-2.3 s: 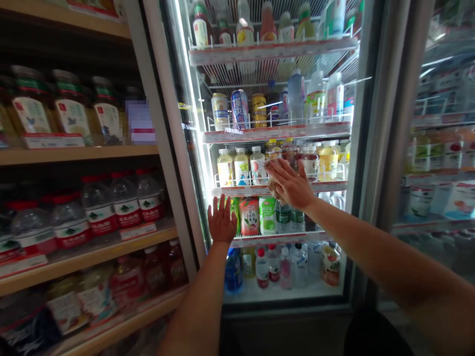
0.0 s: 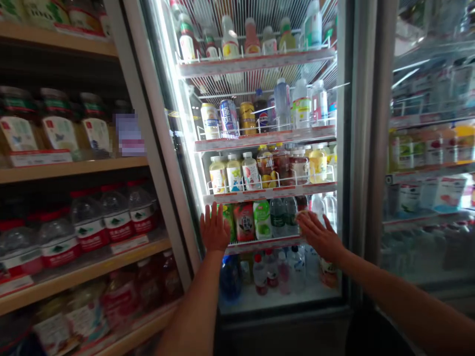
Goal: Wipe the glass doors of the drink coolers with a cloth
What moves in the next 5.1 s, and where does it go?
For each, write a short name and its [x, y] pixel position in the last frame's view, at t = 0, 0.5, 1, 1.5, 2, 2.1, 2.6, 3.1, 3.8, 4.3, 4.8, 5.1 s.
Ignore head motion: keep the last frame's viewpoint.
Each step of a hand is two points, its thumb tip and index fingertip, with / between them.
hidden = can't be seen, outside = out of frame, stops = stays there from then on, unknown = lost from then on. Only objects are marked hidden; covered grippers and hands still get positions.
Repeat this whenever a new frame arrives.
small beige cloth: [307, 222] [304, 246] [300, 251] [312, 230] [311, 188] [306, 184] [279, 187] [262, 220] [259, 260] [254, 237] [277, 185] [298, 191]
right hand: [307, 233]/[298, 220] [316, 253]/[293, 247] [316, 259]/[293, 254] [321, 239]/[304, 231] [312, 195]/[305, 179] [306, 191]/[299, 175] [281, 195]/[271, 180] [269, 230]/[252, 220] [266, 271]/[250, 267] [259, 249]/[247, 245] [282, 195]/[268, 184] [299, 195]/[301, 175]

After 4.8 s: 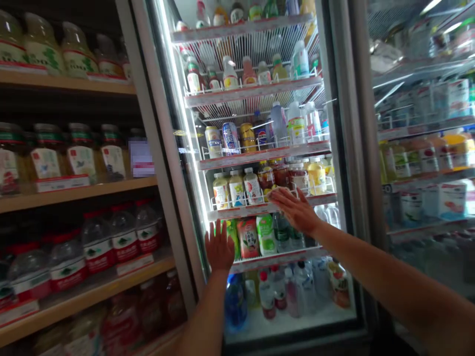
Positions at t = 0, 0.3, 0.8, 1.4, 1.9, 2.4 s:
small beige cloth: [278, 199] [299, 204] [282, 218] [253, 229] [282, 204] [314, 196]
left hand: [228, 236]/[225, 222] [228, 236]/[224, 223] [229, 236]/[226, 222] [230, 235]/[226, 221] [231, 236]/[226, 222] [235, 249]/[229, 233]
right hand: [284, 208]/[269, 199] [300, 207]/[300, 188] [284, 224]/[280, 207] [258, 245]/[248, 230] [286, 211]/[274, 197] [313, 203]/[311, 182]

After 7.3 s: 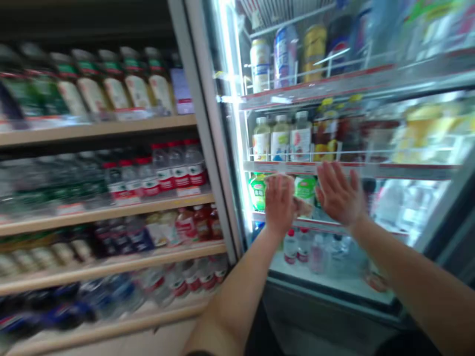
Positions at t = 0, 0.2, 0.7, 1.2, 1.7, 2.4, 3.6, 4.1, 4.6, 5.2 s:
small beige cloth: [295, 204] [292, 190] [285, 185] [272, 181] [285, 184] [282, 188] [308, 179] [311, 180] [321, 186] [341, 177]
left hand: [298, 199]/[294, 180] [288, 192]/[288, 171] [287, 192]/[298, 174] [274, 185]/[277, 165] [281, 189]/[289, 171] [279, 193]/[287, 175] [303, 187]/[316, 166] [313, 184]/[325, 164] [316, 187]/[326, 163] [277, 188]/[273, 172]

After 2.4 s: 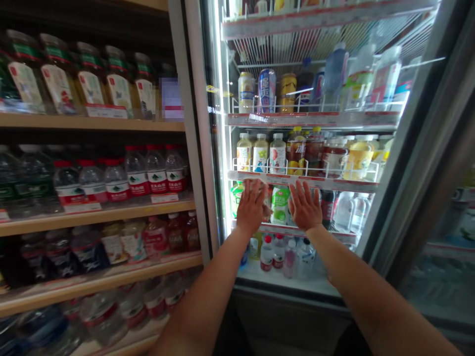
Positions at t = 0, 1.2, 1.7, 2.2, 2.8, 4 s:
small beige cloth: [260, 198] [283, 190] [285, 192] [292, 197] [306, 190] [268, 186]
left hand: [258, 202]/[265, 187] [278, 197]/[289, 181] [286, 195]/[295, 179] [288, 198]/[296, 179] [256, 198]/[253, 183] [256, 199]/[253, 183]
right hand: [290, 201]/[291, 185] [318, 195]/[324, 179] [319, 197]/[323, 180] [312, 198]/[317, 179] [311, 192]/[304, 180] [277, 194]/[264, 181]

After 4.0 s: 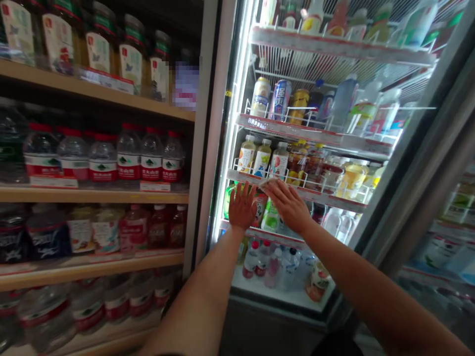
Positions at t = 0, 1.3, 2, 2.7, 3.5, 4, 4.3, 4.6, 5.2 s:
small beige cloth: [270, 191] [286, 226] [261, 241] [298, 206] [276, 177] [278, 171] [278, 180] [290, 195] [289, 217]
right hand: [277, 200]/[268, 185] [294, 241]/[278, 228] [268, 252]/[256, 244] [301, 222]/[291, 205] [281, 187]/[272, 170] [279, 186]/[269, 168] [284, 191]/[273, 174] [294, 205]/[285, 190] [300, 230]/[286, 216]

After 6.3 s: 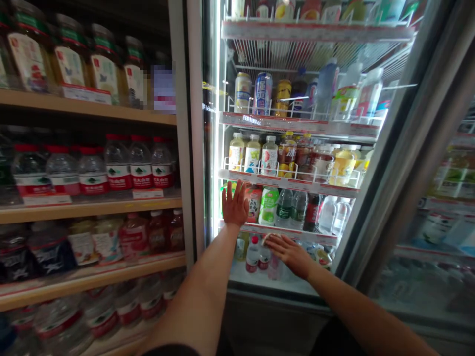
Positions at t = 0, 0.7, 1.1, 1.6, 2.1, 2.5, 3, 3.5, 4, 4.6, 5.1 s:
small beige cloth: [269, 242] [266, 233] [280, 211] [289, 198] [271, 190] [262, 173] [268, 166] [274, 189] [297, 198] [286, 224] [262, 234]
right hand: [279, 252]/[265, 244] [276, 240]/[260, 232] [287, 222]/[278, 210] [288, 209]/[287, 194] [278, 200]/[271, 184] [269, 183]/[257, 166] [271, 182]/[262, 163] [284, 199]/[272, 186] [301, 211]/[294, 198] [297, 236]/[283, 224] [272, 246]/[256, 233]

